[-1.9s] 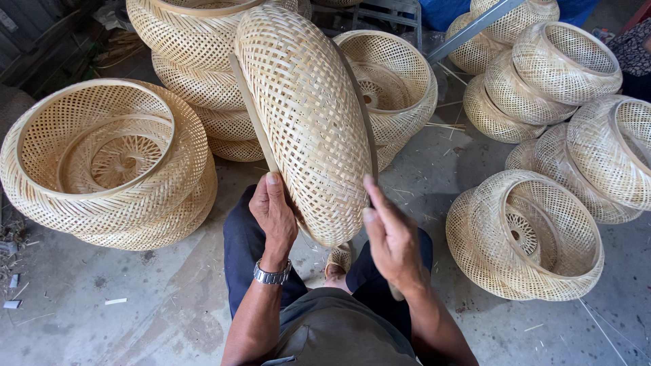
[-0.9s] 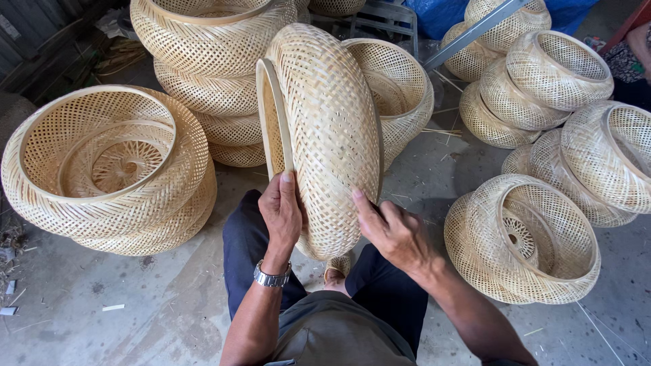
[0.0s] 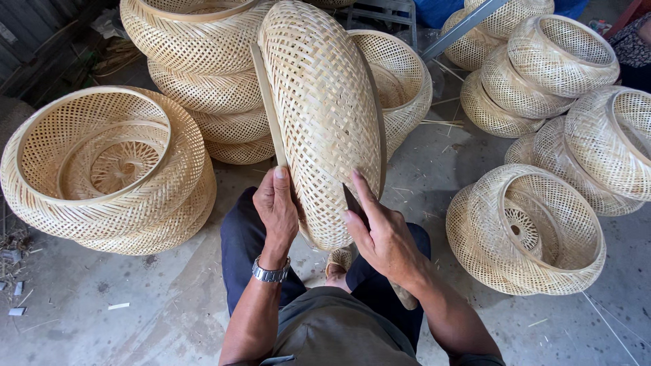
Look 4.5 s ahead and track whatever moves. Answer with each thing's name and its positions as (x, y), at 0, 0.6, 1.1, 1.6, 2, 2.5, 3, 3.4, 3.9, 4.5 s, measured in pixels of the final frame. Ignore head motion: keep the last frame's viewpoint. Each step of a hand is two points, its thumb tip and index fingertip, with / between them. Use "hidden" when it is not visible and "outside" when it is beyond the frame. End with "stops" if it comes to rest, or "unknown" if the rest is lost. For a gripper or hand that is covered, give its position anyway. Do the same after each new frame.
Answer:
round woven bamboo lampshade: (320, 124) (304, 130) (301, 124) (293, 122) (306, 130) (308, 125) (310, 128) (319, 128) (326, 134) (331, 154)
knife with wooden handle: (378, 247) (401, 251) (378, 244) (385, 232) (410, 234) (394, 219) (410, 211) (413, 206) (439, 203) (432, 220)
left hand: (280, 171)/(296, 175) (272, 167)/(286, 165) (281, 174)/(292, 170) (284, 174)/(296, 178) (273, 167)/(286, 164) (271, 165)/(287, 165) (268, 162)/(285, 165) (270, 153)/(286, 154) (276, 149)/(293, 156) (294, 150)/(303, 158)
right hand: (346, 215)/(359, 168) (367, 194)/(374, 162) (346, 206)/(359, 160) (347, 200)/(352, 164) (394, 174)/(404, 144) (354, 203)/(355, 159) (379, 174)/(386, 146) (359, 205)/(347, 164) (359, 205)/(332, 171) (367, 214)/(345, 189)

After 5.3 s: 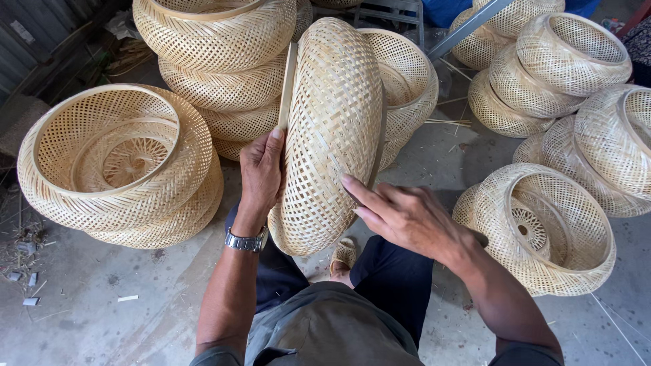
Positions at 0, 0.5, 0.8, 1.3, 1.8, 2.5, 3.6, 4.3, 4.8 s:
round woven bamboo lampshade: (330, 136) (330, 135) (330, 135) (327, 142) (328, 123) (325, 114) (327, 124) (327, 118) (326, 111)
knife with wooden handle: (425, 220) (419, 210) (429, 213) (397, 252) (429, 246) (381, 255) (413, 236) (384, 274) (401, 247)
left hand: (277, 132)/(294, 139) (280, 127)/(297, 137) (280, 127)/(297, 135) (276, 130)/(295, 138) (266, 121)/(284, 117) (285, 138)/(300, 149) (284, 139)/(301, 144) (272, 136)/(288, 132) (265, 147)/(281, 145)
right hand: (362, 214)/(347, 180) (351, 208)/(333, 164) (353, 204)/(325, 175) (322, 267)/(300, 257) (422, 186)/(412, 177) (348, 217)/(369, 171) (390, 193)/(399, 169) (360, 243)/(369, 209) (386, 211)/(384, 193)

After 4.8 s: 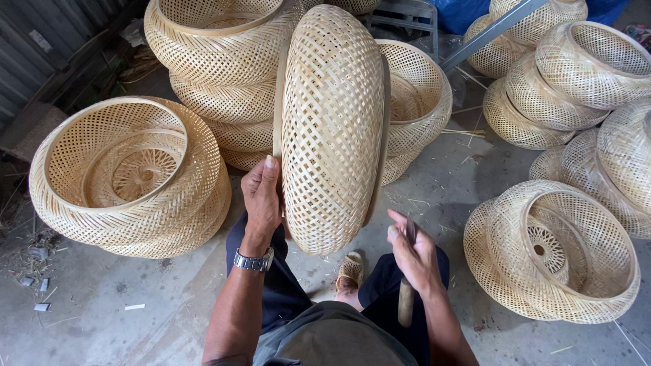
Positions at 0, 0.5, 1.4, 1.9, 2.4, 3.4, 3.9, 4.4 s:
round woven bamboo lampshade: (332, 128) (327, 143) (330, 150) (339, 166) (343, 169) (339, 173) (347, 184) (348, 189)
knife with wooden handle: (408, 270) (394, 251) (422, 225) (461, 145) (463, 145) (467, 143) (484, 140) (484, 138)
left hand: (269, 165)/(286, 163) (275, 181)/(283, 170) (262, 181)/(277, 189) (265, 196)/(280, 201) (272, 199)/(284, 199) (266, 205)/(281, 208) (269, 211)/(282, 217) (267, 214)/(280, 220)
right hand: (393, 232)/(391, 212) (381, 205)/(368, 192) (428, 180)/(402, 164) (423, 106)/(413, 68) (443, 89)/(441, 66) (419, 101)/(415, 66) (436, 95)/(426, 64) (452, 82)/(442, 66)

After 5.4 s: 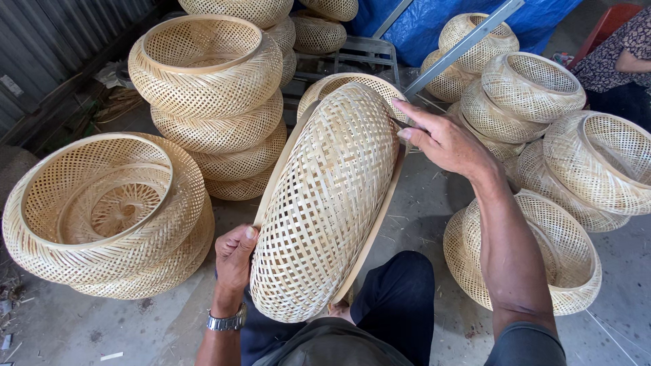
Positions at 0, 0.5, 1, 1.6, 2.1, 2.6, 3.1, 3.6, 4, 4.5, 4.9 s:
round woven bamboo lampshade: (325, 201) (324, 202) (323, 199) (325, 200) (326, 200) (323, 194) (317, 166) (312, 158) stops
knife with wooden handle: (439, 145) (445, 149) (436, 146) (444, 163) (444, 166) (450, 178) (401, 240) (375, 250) (389, 228) (393, 218) (397, 219)
left hand: (251, 231)/(266, 236) (249, 232)/(265, 237) (246, 230)/(262, 239) (246, 232)/(261, 244) (248, 232)/(263, 244) (248, 224)/(263, 235) (252, 190)/(270, 193) (249, 172)/(266, 169) (249, 170)/(265, 163) (251, 171)/(267, 167) (253, 172)/(268, 169)
right hand: (403, 132)/(394, 98) (401, 120)/(392, 102) (400, 133)/(391, 102) (413, 123)/(395, 101) (409, 125)/(394, 106) (422, 108)/(420, 90) (384, 201)/(381, 204) (356, 220)/(349, 216) (377, 209)/(372, 185) (336, 216)/(325, 173) (334, 216)/(319, 180)

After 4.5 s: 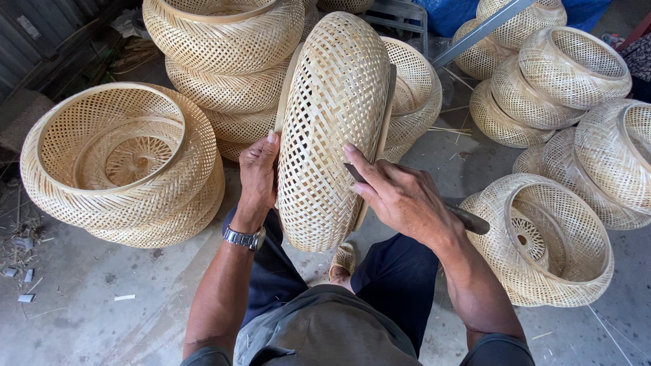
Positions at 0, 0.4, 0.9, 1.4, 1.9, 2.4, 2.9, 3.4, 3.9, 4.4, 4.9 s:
round woven bamboo lampshade: (334, 131) (335, 131) (328, 132) (328, 134) (329, 131) (326, 157) (329, 176) (324, 162) (323, 160) (325, 162) (328, 164)
knife with wooden handle: (418, 199) (422, 200) (442, 208) (388, 271) (390, 237) (384, 229) (385, 224) (432, 217) (431, 202) (429, 203) (421, 200)
left hand: (271, 137)/(288, 133) (273, 137)/(289, 136) (265, 139)/(282, 138) (267, 140)/(282, 136) (266, 131)/(282, 127) (274, 125)/(286, 132) (284, 130)/(294, 133) (293, 135)/(304, 135) (296, 138)/(307, 139) stops
right hand: (356, 191)/(349, 144) (354, 191)/(343, 151) (429, 158)/(434, 133) (372, 227)/(361, 224) (365, 209)/(368, 210) (365, 197)/(367, 202) (372, 192)/(370, 192) (385, 197)/(387, 164) (362, 194)/(358, 150) (367, 192)/(349, 165) (369, 192)/(356, 167)

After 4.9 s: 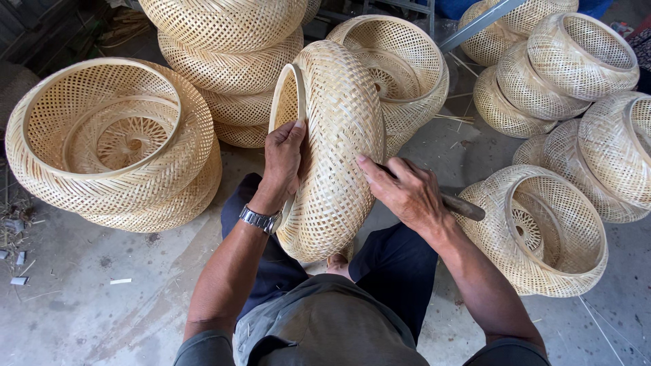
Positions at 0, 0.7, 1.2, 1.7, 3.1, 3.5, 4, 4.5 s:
round woven bamboo lampshade: (330, 150) (316, 142) stops
knife with wooden handle: (427, 192) (408, 212) (428, 186) (433, 180) (432, 179) (396, 219) (422, 181) (424, 184)
left hand: (300, 122)/(313, 125) (279, 112)/(291, 111) (276, 109)/(289, 109) (279, 110)/(292, 109) (271, 103)/(286, 103) (265, 102)/(279, 102) stops
right hand: (373, 181)/(360, 155) (352, 216)/(341, 200) (366, 179)/(364, 133) (368, 177)/(348, 150) (350, 183)/(327, 156) (324, 230)/(301, 220) (345, 181)/(330, 137) (352, 179)/(325, 155)

